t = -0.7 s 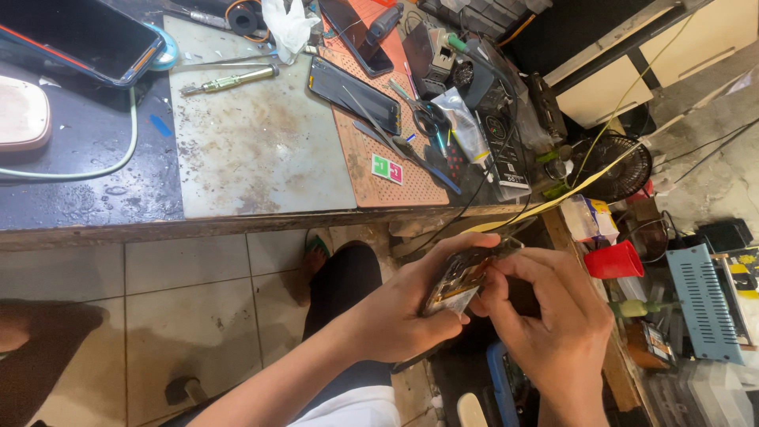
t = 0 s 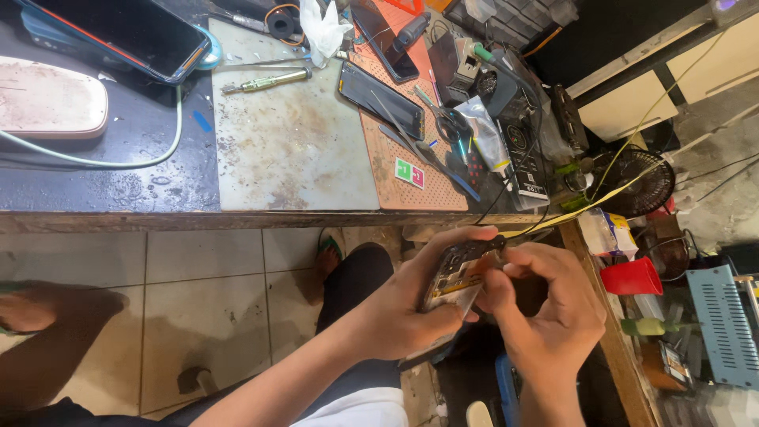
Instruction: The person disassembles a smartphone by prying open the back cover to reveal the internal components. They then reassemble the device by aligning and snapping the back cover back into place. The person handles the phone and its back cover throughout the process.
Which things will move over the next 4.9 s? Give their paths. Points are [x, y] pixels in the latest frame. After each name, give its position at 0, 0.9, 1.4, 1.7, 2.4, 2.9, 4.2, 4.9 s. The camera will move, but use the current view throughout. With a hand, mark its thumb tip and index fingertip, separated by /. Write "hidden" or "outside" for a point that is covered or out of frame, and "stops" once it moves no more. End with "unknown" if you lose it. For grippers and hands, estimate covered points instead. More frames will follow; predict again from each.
black smartphone with exposed battery: [451, 297] [434, 313] [393, 282] [373, 251] [344, 234] [329, 243] [335, 250] [366, 260]
left hand: [459, 313]/[492, 243] [442, 318]/[472, 239] [408, 289]/[415, 205] [386, 248]/[379, 161] [361, 233]/[336, 136] [261, 193]/[333, 146] [343, 247]/[327, 159] [396, 304]/[350, 174]
right hand: [512, 273]/[511, 264] [503, 254]/[507, 255] [512, 232]/[505, 213] [469, 263]/[461, 263] [436, 285]/[430, 295] [450, 293]/[442, 315] [412, 282]/[402, 271] [362, 346]/[377, 268]

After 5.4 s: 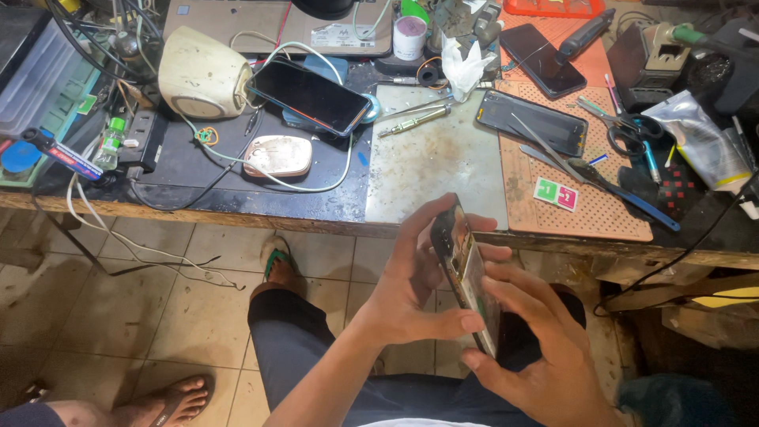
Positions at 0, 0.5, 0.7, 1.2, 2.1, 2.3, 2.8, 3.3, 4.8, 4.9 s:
black smartphone with exposed battery: [466, 275] [455, 269] [449, 270] [494, 255] [437, 277] [442, 278] [458, 277] [462, 275] [480, 268] [479, 268]
left hand: [477, 331]/[452, 209] [465, 316]/[422, 201] [466, 321]/[425, 204] [470, 283]/[417, 186] [461, 310]/[430, 222] [473, 329]/[436, 217] [487, 340]/[446, 218] [491, 339]/[449, 216] [495, 326]/[428, 211] [494, 326]/[428, 211]
right hand: [466, 358]/[490, 290] [485, 359]/[496, 307] [482, 359]/[491, 306] [547, 308]/[503, 274] [487, 320]/[512, 344] [498, 316]/[491, 297] [491, 313]/[488, 304] [493, 311]/[489, 305] [501, 296]/[493, 288] [500, 296]/[494, 287]

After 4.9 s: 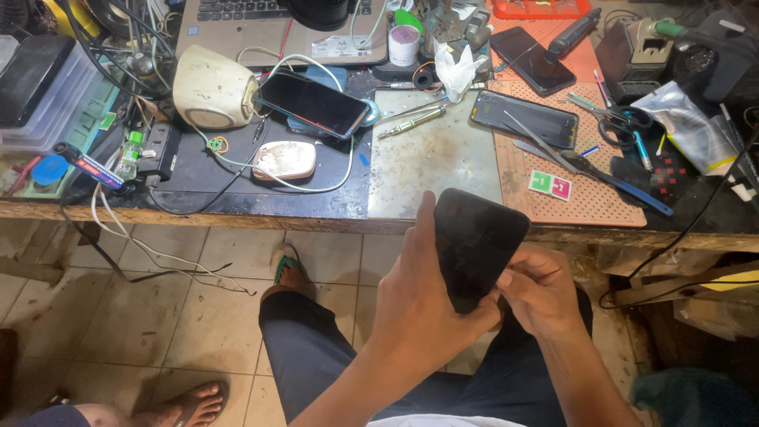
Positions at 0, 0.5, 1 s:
black smartphone with exposed battery: [477, 253] [475, 252] [464, 195]
left hand: [492, 305]/[426, 200] [493, 302]/[425, 201] [468, 211]/[417, 179]
right hand: [499, 280]/[492, 273] [498, 279]/[491, 271] [462, 271]/[500, 184]

